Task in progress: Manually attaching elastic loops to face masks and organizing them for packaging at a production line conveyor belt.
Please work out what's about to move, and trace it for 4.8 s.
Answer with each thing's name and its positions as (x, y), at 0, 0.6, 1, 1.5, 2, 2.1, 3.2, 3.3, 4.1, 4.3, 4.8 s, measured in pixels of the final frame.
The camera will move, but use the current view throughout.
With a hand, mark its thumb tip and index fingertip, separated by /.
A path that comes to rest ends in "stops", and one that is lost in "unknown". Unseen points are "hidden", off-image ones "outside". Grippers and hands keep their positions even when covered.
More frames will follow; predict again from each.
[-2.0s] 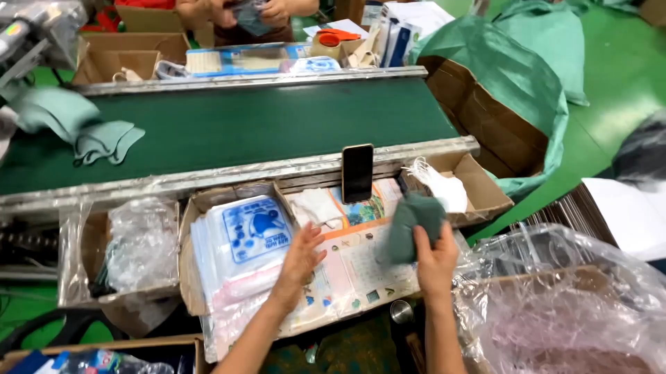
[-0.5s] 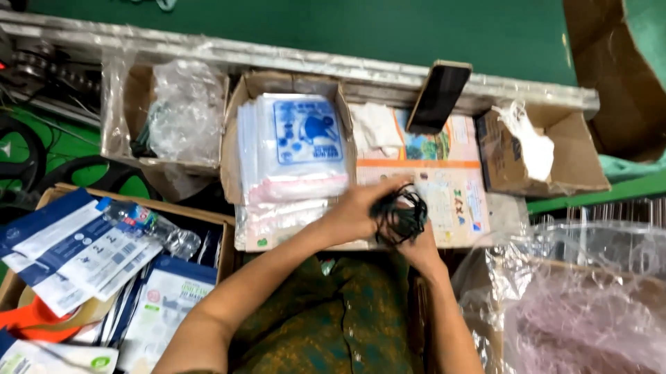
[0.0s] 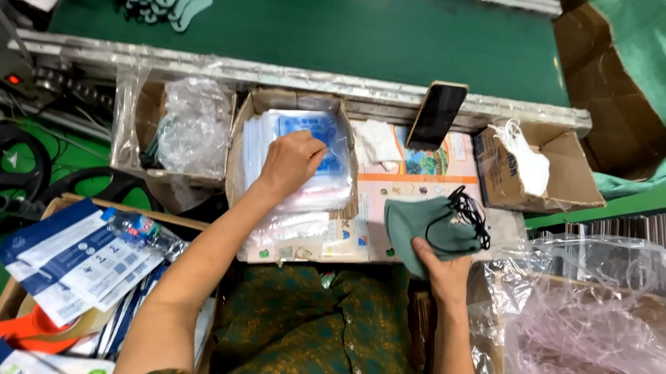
stack of green face masks: (432, 229) (416, 212) (425, 219) (428, 228) (429, 253) (430, 256) (458, 278) (458, 279) (406, 262) (413, 203) (493, 48)
clear plastic bag: (302, 156) (372, 177) (413, 218) (427, 233) (438, 241) (439, 244) (460, 268) (457, 268) (410, 256) (413, 192) (493, 47)
left hand: (324, 153)/(321, 153) (375, 201)/(377, 167) (404, 239)/(419, 198) (423, 243)/(417, 221) (421, 229)/(437, 197) (424, 231)/(440, 197) (440, 254)/(455, 212) (442, 254)/(458, 212) (390, 224)/(378, 214) (356, 169)/(353, 146) (296, 171)/(296, 157)
right hand: (417, 243)/(430, 230) (401, 215)/(420, 203) (430, 239)/(443, 219) (428, 239)/(435, 228) (484, 215)/(492, 204) (470, 221)/(477, 209) (492, 294)/(514, 257) (478, 277)/(481, 250) (451, 250)/(468, 262) (470, 199)/(480, 206) (420, 187)/(417, 179)

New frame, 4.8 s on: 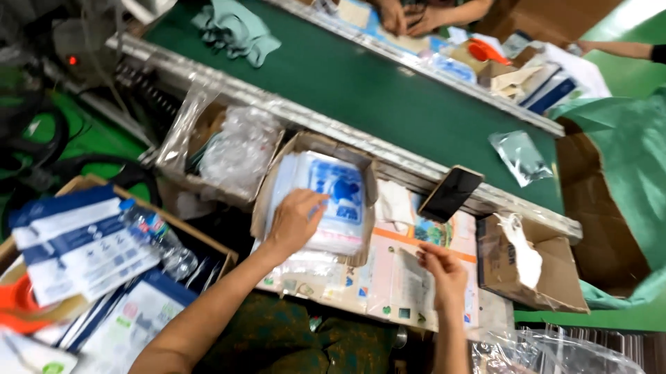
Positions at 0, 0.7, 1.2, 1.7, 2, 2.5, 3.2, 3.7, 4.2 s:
stack of green face masks: (237, 31) (237, 31) (237, 31) (237, 31) (237, 31) (237, 31) (429, 190) (500, 360) (450, 267)
left hand: (325, 212)/(328, 200) (290, 182)/(296, 162) (329, 150)/(334, 131) (339, 136)/(347, 122) (343, 130)/(352, 114) (334, 105)/(335, 44) (397, 194)/(409, 186) (366, 226)/(375, 219) (409, 285)/(405, 266)
right hand: (428, 254)/(426, 246) (402, 270)/(399, 264) (401, 269)/(399, 265) (401, 270)/(398, 265) (398, 274)/(394, 272) (397, 280)/(394, 279) (466, 228)/(487, 195) (503, 366)/(483, 328) (439, 292)/(481, 281)

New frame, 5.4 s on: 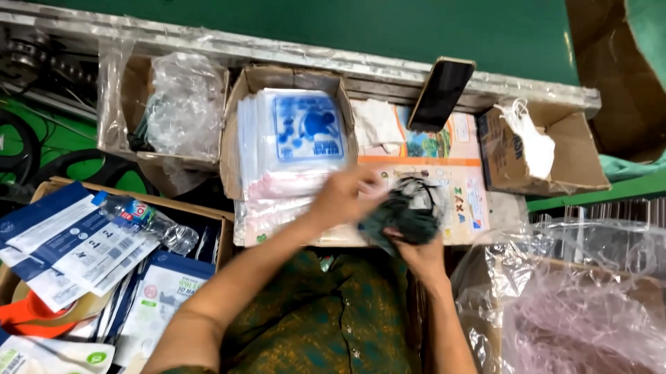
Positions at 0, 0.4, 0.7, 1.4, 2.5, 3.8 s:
stack of green face masks: (404, 215) (437, 216) (412, 193) (456, 211) (450, 245) (456, 240)
clear plastic bag: hidden (312, 133) (371, 134) (457, 210) (459, 236) (460, 228)
left hand: (380, 192)/(388, 167) (332, 133)/(330, 132) (379, 155)/(378, 149) (434, 226)/(460, 204) (438, 238)/(463, 211) (429, 224)/(439, 175)
right hand: (385, 233)/(396, 223) (421, 224)/(440, 210) (401, 203)/(417, 180) (454, 222)/(455, 199) (435, 246)/(443, 231) (629, 366)/(632, 355)

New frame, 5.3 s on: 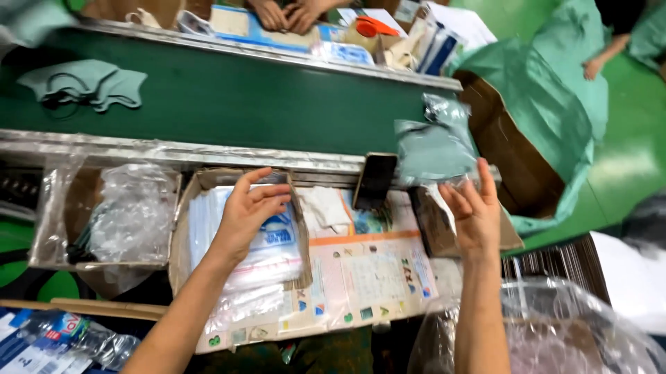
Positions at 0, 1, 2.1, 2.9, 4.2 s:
stack of green face masks: (83, 85) (83, 85) (83, 85) (362, 234) (377, 295)
left hand: (278, 200)/(271, 171) (232, 130)/(239, 103) (238, 126)/(212, 64) (348, 233)/(351, 210) (371, 305)/(368, 248)
right hand: (466, 185)/(479, 162) (373, 259)/(370, 255) (379, 272)/(374, 267) (376, 227)/(377, 200) (366, 305)/(376, 275)

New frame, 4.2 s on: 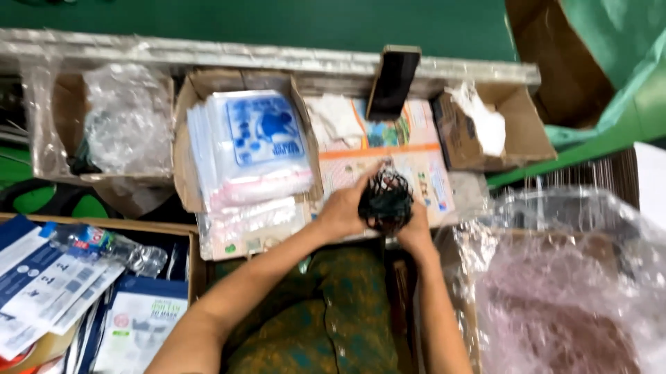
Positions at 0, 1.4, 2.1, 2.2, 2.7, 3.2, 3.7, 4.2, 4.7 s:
stack of green face masks: (386, 202) (365, 193) (369, 209) (378, 204) (405, 208) (417, 223) (419, 255) (407, 254) (428, 239)
clear plastic bag: hidden (296, 125) (348, 174) (361, 185) (398, 210) (410, 223) (417, 243) (403, 239) (422, 225)
left hand: (380, 217)/(378, 159) (325, 157)/(320, 157) (353, 202)/(360, 167) (373, 212)/(387, 185) (388, 226)/(392, 209) (405, 230)/(422, 205) (405, 225)/(427, 181) (384, 229)/(398, 184) (400, 212)/(407, 171)
right hand: (375, 219)/(386, 190) (357, 203)/(370, 182) (379, 194)/(382, 177) (399, 220)/(390, 194) (409, 226)/(410, 202) (413, 235)/(418, 219) (445, 212)/(451, 202) (609, 281)/(606, 284) (545, 297)/(562, 280)

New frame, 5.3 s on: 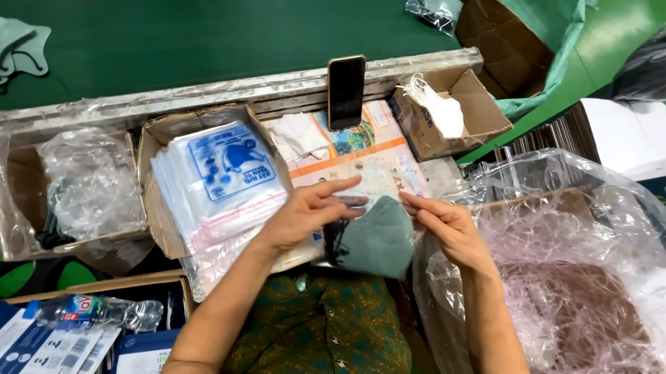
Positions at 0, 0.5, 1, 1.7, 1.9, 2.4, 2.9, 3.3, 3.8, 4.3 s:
stack of green face masks: (373, 239) (363, 241) (378, 19) (367, 10) (367, 10) (367, 10) (367, 10) hidden hidden hidden
clear plastic bag: (371, 231) (362, 238) (379, 22) (367, 10) (367, 10) (367, 10) (367, 10) hidden hidden hidden
stack of green face masks: (21, 48) (21, 48) (21, 48) (21, 48) (21, 48) (21, 48) (21, 48) (99, 39) (299, 173) (369, 186)
left hand: (344, 208)/(357, 177) (336, 196)/(334, 198) (235, 132)/(220, 105) (194, 93)/(176, 67) (192, 93)/(176, 68) (168, 80)/(159, 49) (191, 85)/(140, 13) (141, 60)/(131, 44) (317, 174)/(309, 130) (355, 233)/(351, 182)
right hand: (418, 213)/(406, 197) (442, 212)/(432, 224) (433, 63)/(441, 37) (347, 181)/(348, 172) (354, 183)/(354, 177) (357, 193)/(359, 186) (361, 195)/(362, 188) (356, 194)/(356, 187) (348, 168)/(343, 129) (387, 190)/(390, 174)

